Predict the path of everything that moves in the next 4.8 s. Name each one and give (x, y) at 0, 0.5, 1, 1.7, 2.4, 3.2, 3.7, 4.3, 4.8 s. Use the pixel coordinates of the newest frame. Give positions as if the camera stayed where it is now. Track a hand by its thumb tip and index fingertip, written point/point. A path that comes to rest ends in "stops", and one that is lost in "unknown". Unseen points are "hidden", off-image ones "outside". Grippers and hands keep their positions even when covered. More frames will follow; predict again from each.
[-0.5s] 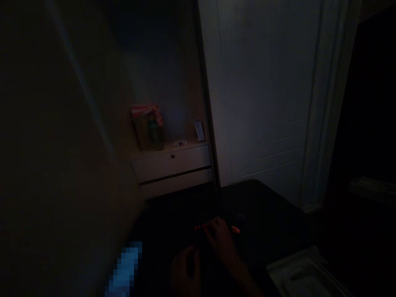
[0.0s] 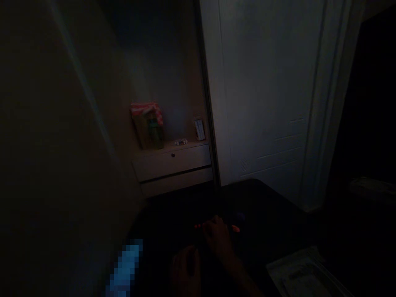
right hand: (207, 228)/(203, 228) (207, 227)/(203, 227) (207, 226)/(204, 228) (208, 228)/(203, 226) (199, 239)/(193, 239) (193, 254)/(192, 251) (198, 248)/(195, 250) (200, 249)/(196, 246) (197, 241)/(195, 244)

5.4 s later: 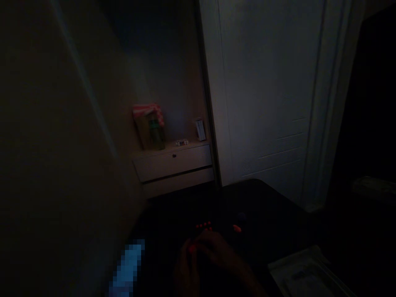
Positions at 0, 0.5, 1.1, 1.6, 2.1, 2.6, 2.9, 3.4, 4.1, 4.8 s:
left hand: (193, 249)/(190, 241) (196, 250)/(193, 242) (195, 249)/(193, 244) (196, 250)/(193, 244) (195, 249)/(194, 245) (195, 249)/(193, 245) (195, 249)/(193, 245) (195, 249)/(194, 245) (196, 250)/(193, 245) (197, 251)/(198, 247)
right hand: (198, 245)/(192, 243) (199, 245)/(194, 246) (199, 245)/(197, 248) (198, 248)/(196, 247) (198, 250)/(196, 248) (199, 250)/(201, 248) (199, 249)/(202, 247) (201, 243)/(197, 245) (199, 244)/(198, 241) (203, 235)/(197, 235)

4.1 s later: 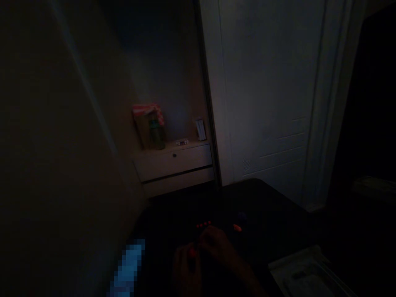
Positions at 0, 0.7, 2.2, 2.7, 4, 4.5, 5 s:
left hand: (196, 250)/(193, 245) (197, 251)/(198, 246) (201, 259)/(205, 256) stops
right hand: (199, 243)/(198, 241) (203, 235)/(197, 234) (203, 239)/(198, 240) stops

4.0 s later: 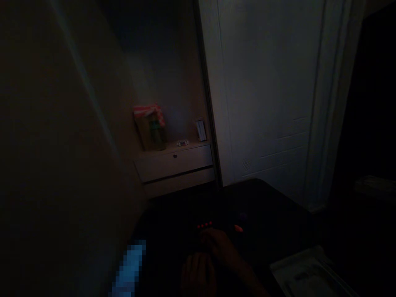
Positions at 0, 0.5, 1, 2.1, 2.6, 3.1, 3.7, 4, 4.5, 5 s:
right hand: (206, 237)/(198, 236) (205, 240)/(199, 235) (206, 238)/(199, 239) (204, 237)/(199, 241) stops

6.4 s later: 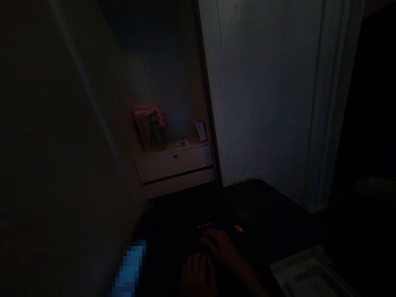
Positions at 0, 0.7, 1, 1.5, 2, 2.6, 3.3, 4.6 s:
right hand: (202, 239)/(202, 245) (205, 240)/(200, 236) (204, 237)/(199, 234) (204, 236)/(200, 237) (206, 229)/(204, 234) (207, 228)/(205, 229) (205, 229)/(203, 231) (209, 231)/(202, 231)

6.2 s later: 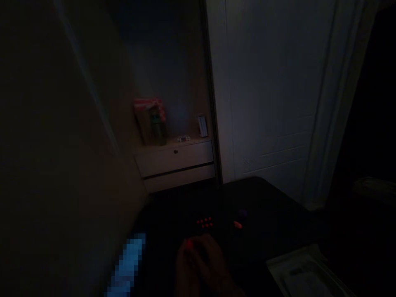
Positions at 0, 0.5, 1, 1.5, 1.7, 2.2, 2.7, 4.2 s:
left hand: (184, 246)/(187, 243) (186, 243)/(190, 240) (188, 246)/(189, 243) (194, 248)/(192, 241) (194, 252)/(192, 242) (193, 250)/(194, 244) (194, 249)/(195, 243) (190, 245)/(190, 240)

